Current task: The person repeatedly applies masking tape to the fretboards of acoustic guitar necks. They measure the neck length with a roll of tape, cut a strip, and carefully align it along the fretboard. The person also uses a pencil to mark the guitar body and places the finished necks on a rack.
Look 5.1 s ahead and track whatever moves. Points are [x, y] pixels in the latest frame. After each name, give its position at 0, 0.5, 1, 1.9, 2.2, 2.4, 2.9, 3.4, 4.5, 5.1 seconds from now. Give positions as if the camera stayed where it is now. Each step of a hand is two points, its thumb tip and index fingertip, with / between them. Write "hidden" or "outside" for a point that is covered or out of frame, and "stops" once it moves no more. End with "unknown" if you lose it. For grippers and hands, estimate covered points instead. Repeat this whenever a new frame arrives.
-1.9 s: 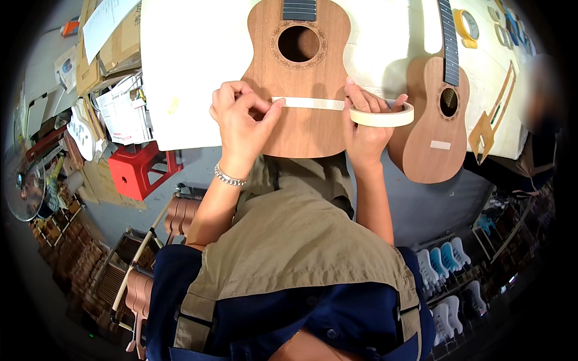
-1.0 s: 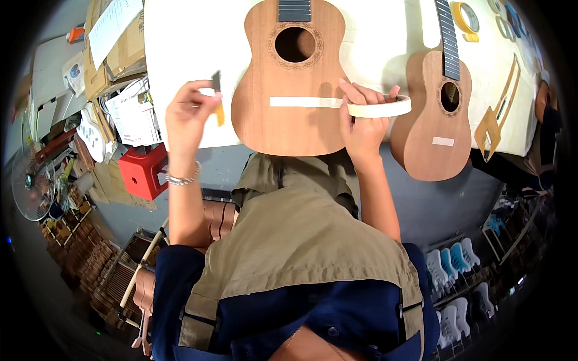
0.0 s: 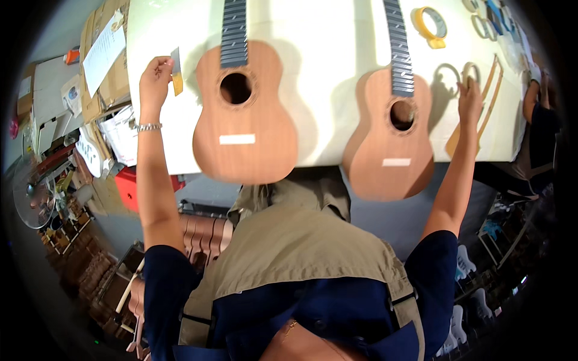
wooden ukulele: [236, 88] [195, 114] [169, 146] [172, 141] stops
wooden ukulele: [402, 115] [398, 107] outside [238, 3] stops
cream masking tape roll: [471, 76] [458, 73] stops
yellow masking tape roll: [430, 23] [430, 23] [430, 23] [340, 110] [392, 126] [377, 130] [374, 130] [375, 126] [368, 119] [362, 127]
blade with yellow taped handle: [177, 71] [178, 72] [178, 73] [178, 73] [178, 73] [178, 73] [178, 73] [178, 73] [311, 126] [303, 141]
left hand: [176, 65]/[173, 64] [204, 42]/[194, 3] [223, 143]/[252, 129] [300, 128]/[297, 121] [191, 138]/[188, 137] [191, 133]/[190, 130] [190, 132]/[166, 121] [276, 154]/[252, 119] [314, 134]/[302, 105] [301, 148]/[297, 127]
right hand: [456, 81]/[463, 76] [392, 15]/[381, 8] [352, 21]/[360, 8] [336, 133]/[352, 93] [401, 129]/[408, 102] [351, 125]/[383, 98] [352, 123]/[393, 100] [343, 119]/[383, 99] [339, 109]/[351, 88] [335, 132]/[351, 115]

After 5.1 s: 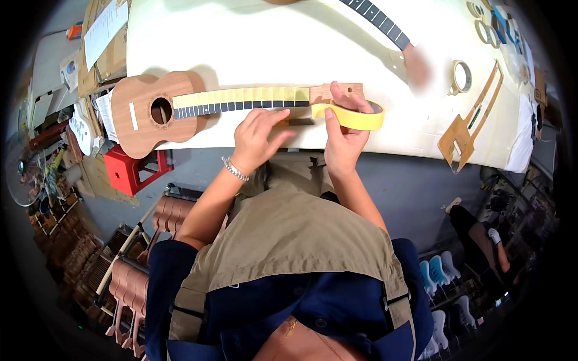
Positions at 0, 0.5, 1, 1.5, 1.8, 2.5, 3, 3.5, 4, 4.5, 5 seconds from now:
yellow masking tape roll: [355, 114] [394, 123] [373, 104] [381, 103] [377, 105] [372, 104] [367, 108] [421, 97] [477, 103] [448, 79] [439, 91]
blade with yellow taped handle: [294, 122] [289, 124] [289, 124] [289, 124] [289, 124] [299, 109] [297, 106] [308, 46] [296, 45] stops
left hand: [291, 128]/[288, 106] [186, 118]/[183, 119] [183, 108]/[180, 107] [206, 127]/[175, 103] [251, 128]/[219, 95] [301, 117]/[293, 103] [301, 108]/[291, 86] [320, 64]/[320, 42] outside outside outside
right hand: [327, 113]/[345, 97] [419, 119]/[417, 93] [361, 96]/[402, 80] [356, 93]/[401, 81] [348, 94]/[395, 80] [343, 94]/[376, 76] [334, 103]/[353, 84] [398, 84]/[429, 77] [473, 119]/[477, 105] [424, 77]/[453, 87] [423, 71]/[456, 85]

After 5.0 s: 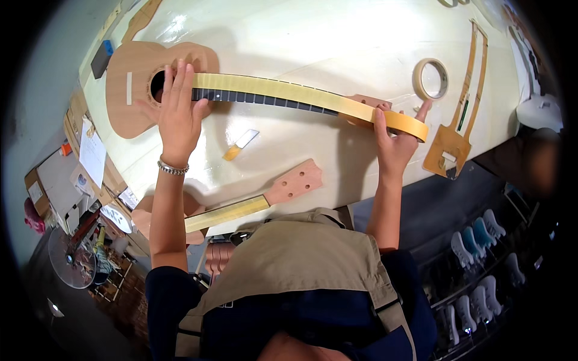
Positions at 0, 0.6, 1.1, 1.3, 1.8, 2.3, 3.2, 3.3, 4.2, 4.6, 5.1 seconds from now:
yellow masking tape roll: [404, 125] [398, 125] [397, 126] [396, 127] [390, 143] [419, 148] [394, 127] [396, 129] [391, 124] stops
blade with yellow taped handle: [241, 144] [249, 137] [325, 113] [324, 110] [302, 135] [299, 140] [299, 140] [299, 140] [309, 138] [322, 119] [324, 110]
left hand: [201, 95]/[186, 64] [262, 150]/[257, 132] [330, 124]/[323, 93] [331, 120]/[325, 86] [307, 141]/[311, 113] [228, 113]/[224, 114] [177, 89]/[164, 73] [183, 93]/[169, 74] [309, 140]/[314, 130] [320, 125]/[317, 106] [326, 114]/[323, 86]
right hand: [377, 110]/[427, 101] [376, 108]/[410, 99] [371, 109]/[395, 93] [368, 109]/[391, 93] [352, 132]/[382, 118] [443, 163]/[446, 133] [370, 111]/[424, 102] [370, 111]/[425, 103] [363, 111]/[404, 95] [359, 111]/[397, 92] [358, 110]/[393, 90]

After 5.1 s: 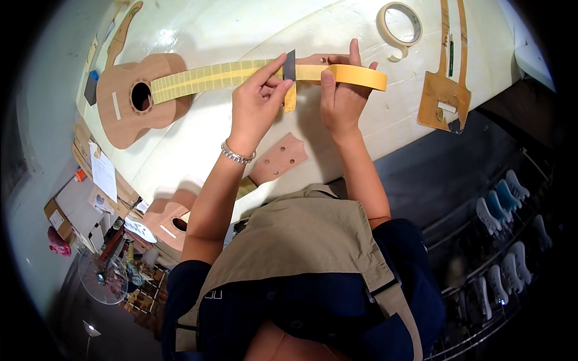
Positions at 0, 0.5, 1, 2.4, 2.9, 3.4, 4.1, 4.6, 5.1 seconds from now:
wooden ukulele: [180, 223] [180, 223] [190, 221] [175, 236] [255, 350] [282, 355] [274, 356] [274, 356] hidden
wooden ukulele: [141, 97] [141, 97] [136, 106] [175, 242] [266, 351] [290, 353] [287, 352] [287, 352] hidden
yellow masking tape roll: [358, 77] [284, 9] [320, 7] stops
blade with yellow taped handle: [290, 81] [285, 87] [274, 98] stops
wooden ukulele: hidden hidden hidden [259, 334] [259, 334] [259, 334] [260, 332] [231, 333] [252, 278]
wooden ukulele: hidden hidden hidden [269, 335] [269, 335] [269, 335] [271, 330] [244, 334] [235, 300]
left hand: [290, 84]/[282, 58] [277, 94]/[272, 71] [233, 80]/[229, 62] [146, 311]/[124, 304] [248, 355]/[250, 356] [285, 357]/[288, 356] [261, 350]/[266, 346] [230, 349]/[233, 351] [213, 343]/[193, 337]
right hand: [318, 71]/[354, 43] [284, 59]/[272, 38] [245, 186]/[244, 189] [111, 350]/[62, 300] [129, 267]/[133, 245] [171, 281]/[175, 267] [189, 269]/[192, 258] [223, 314]/[214, 313] [241, 320]/[215, 320]

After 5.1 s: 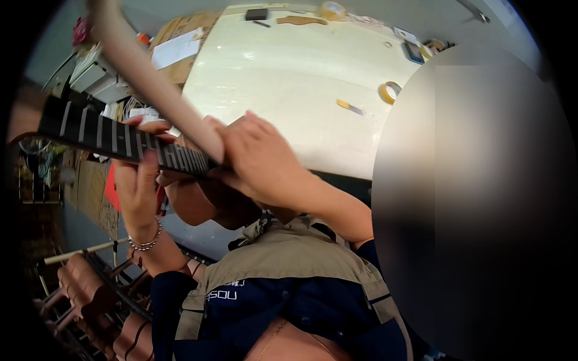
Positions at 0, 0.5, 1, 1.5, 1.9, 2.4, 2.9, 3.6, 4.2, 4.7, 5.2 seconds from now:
blade with yellow taped handle: [350, 107] [350, 107] [347, 105] [334, 89] stops
wooden ukulele: [242, 176] [392, 156] [364, 152] [346, 142] [356, 136] [372, 129] [373, 131] [373, 131] [378, 137] [374, 132] [374, 132]
wooden ukulele: [203, 176] [247, 126] [267, 99] [267, 99] [267, 99] [267, 99] [267, 99] [267, 99] [272, 102] [278, 98] [277, 105]
tan slotted marking template: hidden [433, 157] [433, 157] [433, 157] [432, 159] [378, 124] [377, 138] [374, 143] [374, 140] [274, 99] [269, 110]
green pencil: hidden [435, 150] [435, 150] [432, 166] [430, 179] [384, 138] [397, 165] [378, 159] [412, 153] [306, 103] [285, 126]
left hand: [145, 150]/[135, 122] [258, 34]/[259, 42] [331, 104]/[338, 90] [327, 110]/[316, 103] [336, 163]/[326, 145] [359, 208]/[348, 164] [356, 204]/[354, 169] [357, 205]/[355, 170] [262, 143]/[248, 118] [258, 165]/[240, 127] [264, 175]/[256, 136]
right hand: [219, 168]/[219, 121] [395, 89]/[390, 94] [384, 98]/[380, 106] [432, 159]/[434, 155] [421, 181]/[431, 173] [372, 150]/[380, 136] [382, 166]/[384, 159] [374, 162]/[375, 163] [400, 150]/[408, 157] [302, 111]/[308, 113] [286, 136]/[287, 121]

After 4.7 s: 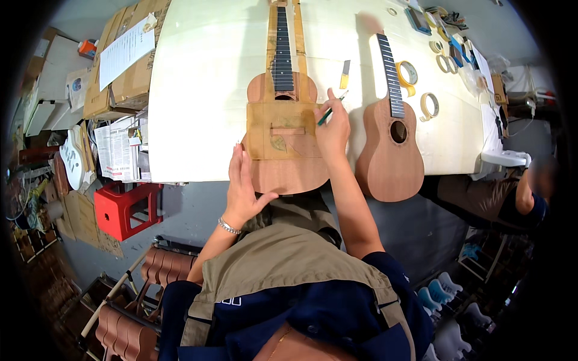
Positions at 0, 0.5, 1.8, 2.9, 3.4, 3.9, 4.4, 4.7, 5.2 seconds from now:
cream masking tape roll: [430, 106] [430, 106] [430, 106] [430, 106] [434, 135] [439, 174] [435, 168] [434, 168] [430, 170]
tan slotted marking template: [284, 106] [282, 126] [283, 120] [438, 145] stops
green pencil: [329, 111] [307, 146] [329, 140] hidden [447, 141] stops
left hand: [278, 192]/[245, 150] [284, 197]/[266, 156] [270, 195]/[255, 153] [385, 181]/[373, 150] [405, 165]/[403, 162] [404, 177]/[400, 178] [379, 172]/[375, 173] [379, 172]/[378, 165] [341, 104]/[330, 95]
right hand: [315, 110]/[324, 114] [301, 146]/[301, 129] [310, 130]/[321, 133] [433, 120]/[435, 115] [438, 139]/[434, 123] [445, 184]/[445, 169] [414, 165]/[419, 152] [412, 165]/[415, 153] [410, 165]/[413, 154]

